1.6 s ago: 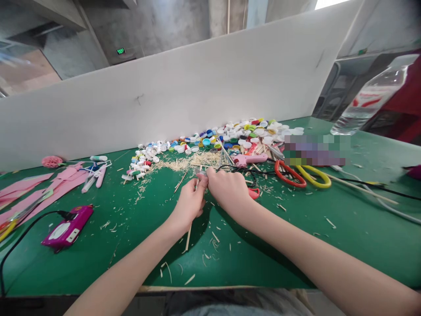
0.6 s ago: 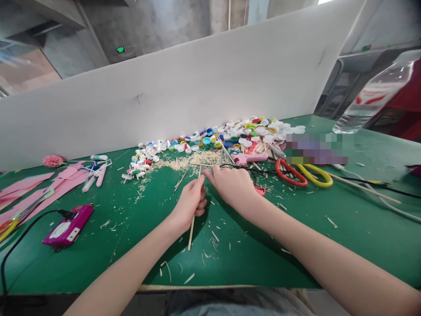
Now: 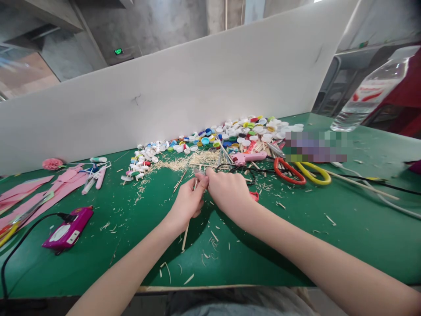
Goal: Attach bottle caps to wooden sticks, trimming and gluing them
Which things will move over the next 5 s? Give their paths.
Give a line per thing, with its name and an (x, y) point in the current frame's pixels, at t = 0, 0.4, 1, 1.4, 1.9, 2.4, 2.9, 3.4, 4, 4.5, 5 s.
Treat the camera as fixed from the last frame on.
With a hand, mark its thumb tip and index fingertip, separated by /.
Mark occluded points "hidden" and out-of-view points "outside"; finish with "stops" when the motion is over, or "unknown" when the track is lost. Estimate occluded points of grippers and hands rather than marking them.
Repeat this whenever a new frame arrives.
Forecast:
red utility knife: (251, 195) (243, 193) (235, 192) (236, 182) (240, 180) (245, 186) hidden hidden (241, 192) (241, 190) (242, 188)
left hand: (209, 174)/(201, 189) (205, 171)/(198, 189) (201, 169)/(198, 186) (202, 168)/(195, 184) (202, 170)/(194, 185) (206, 175)/(198, 187) (201, 173)/(200, 182) (207, 171)/(199, 183) (202, 171)/(198, 188) (203, 171)/(197, 185) (208, 173)/(200, 183)
right hand: (207, 178)/(213, 180) (201, 174)/(210, 178) (198, 173)/(205, 177) (196, 173)/(204, 174) (195, 171)/(206, 171) (201, 164)/(213, 170) (204, 172)/(200, 166) (199, 175)/(205, 173) (199, 172)/(209, 177) (204, 169)/(204, 166) (197, 174)/(199, 172)

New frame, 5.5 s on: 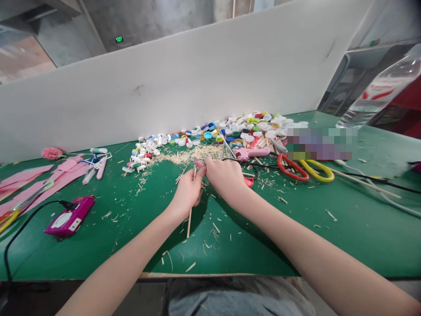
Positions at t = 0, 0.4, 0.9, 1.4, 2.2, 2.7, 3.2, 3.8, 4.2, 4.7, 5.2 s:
red utility knife: (246, 181) (244, 183) (242, 185) (239, 184) hidden hidden (242, 183) (238, 185) (241, 172) (230, 167) (239, 181)
right hand: (198, 164)/(210, 167) (200, 168)/(208, 169) (202, 167)/(210, 171) (200, 164)/(208, 169) (209, 163)/(204, 157) (200, 165)/(207, 165) (199, 165)/(209, 170) (198, 166)/(207, 172) (197, 163)/(206, 163) (212, 165)/(215, 166) (204, 170)/(222, 178)

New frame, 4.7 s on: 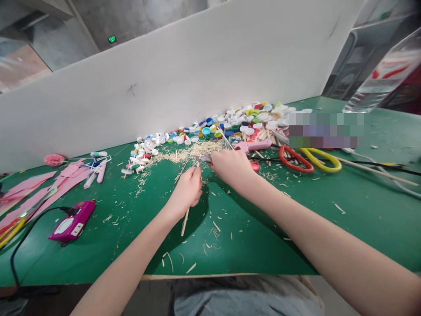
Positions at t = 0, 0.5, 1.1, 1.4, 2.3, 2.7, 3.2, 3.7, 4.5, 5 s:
thin wooden stick: (190, 198) (184, 195) (177, 189) (187, 175) (177, 165) (191, 173) (192, 174) (195, 174) (197, 174) (187, 169)
red utility knife: (229, 162) (239, 177) (231, 170) (221, 159) (221, 166) (226, 170) stops
scissors with red and yellow handles: (300, 155) (300, 155) (300, 155) (300, 155) (300, 155) (300, 155) (295, 153) (303, 143) (316, 126) (262, 165)
left hand: (203, 166)/(199, 177) (203, 169)/(197, 181) (196, 164)/(190, 177) (197, 167)/(191, 178) (185, 162)/(182, 173) (195, 169)/(194, 177) (197, 171)/(195, 179) (199, 174)/(195, 182) (202, 173)/(198, 182) (194, 161)/(194, 173)
right hand: (211, 162)/(215, 162) (202, 168)/(221, 175) (204, 154)/(215, 161) (202, 159)/(211, 161) (227, 159)/(228, 159) (291, 157)/(314, 164) (300, 146)/(314, 156) unknown

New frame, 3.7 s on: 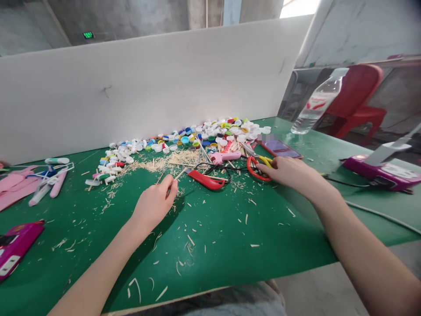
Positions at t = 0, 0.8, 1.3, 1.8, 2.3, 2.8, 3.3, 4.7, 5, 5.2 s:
thin wooden stick: (170, 184) (172, 184) (160, 179) (163, 176) (178, 177) (179, 175) (180, 177) (182, 179) stops
scissors with red and yellow handles: (262, 156) (271, 143) (230, 177) (225, 187) (211, 186) (207, 188) (211, 188) (214, 190) (211, 192) (209, 192)
left hand: (175, 184)/(170, 193) (177, 183)/(173, 192) (168, 171)/(168, 183) (168, 170)/(170, 184) (178, 178)/(182, 179) (178, 184)/(176, 186) (178, 185)/(174, 188) (179, 183)/(182, 186) (182, 184)/(185, 195) (182, 184)/(185, 195)

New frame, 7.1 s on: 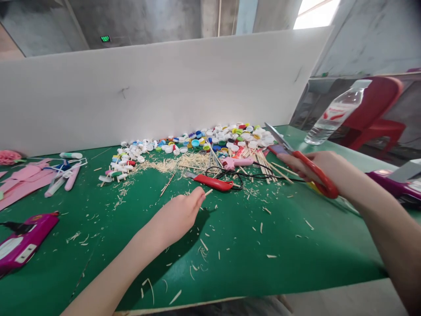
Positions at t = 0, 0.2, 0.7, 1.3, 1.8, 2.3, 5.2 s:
thin wooden stick: (201, 198) (201, 199) (205, 200) (183, 179) (176, 178) (167, 177) hidden
scissors with red and yellow handles: (302, 167) (312, 163) (287, 172) (287, 178) stops
left hand: (202, 198)/(200, 207) (201, 201)/(199, 208) (204, 204)/(201, 210) (184, 182)/(182, 187) (180, 176)/(178, 185) (169, 177)/(168, 187) unknown

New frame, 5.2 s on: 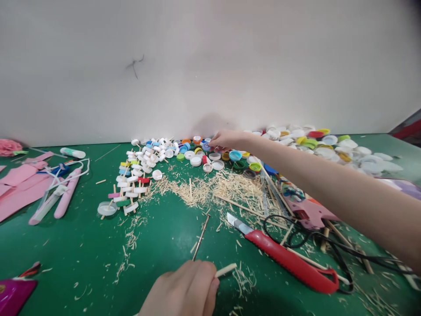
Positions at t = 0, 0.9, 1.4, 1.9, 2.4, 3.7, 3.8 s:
thin wooden stick: hidden hidden hidden (204, 270) outside (239, 308) (236, 304)
red utility knife: (282, 255) (282, 255) (282, 255) (265, 250) (286, 269) (267, 296) (265, 294)
right hand: (208, 151)/(210, 149) (211, 160)/(213, 155) (222, 163)/(218, 158) (262, 260)/(265, 248) (281, 272)/(275, 256) (261, 290)/(273, 302) (263, 289)/(270, 297)

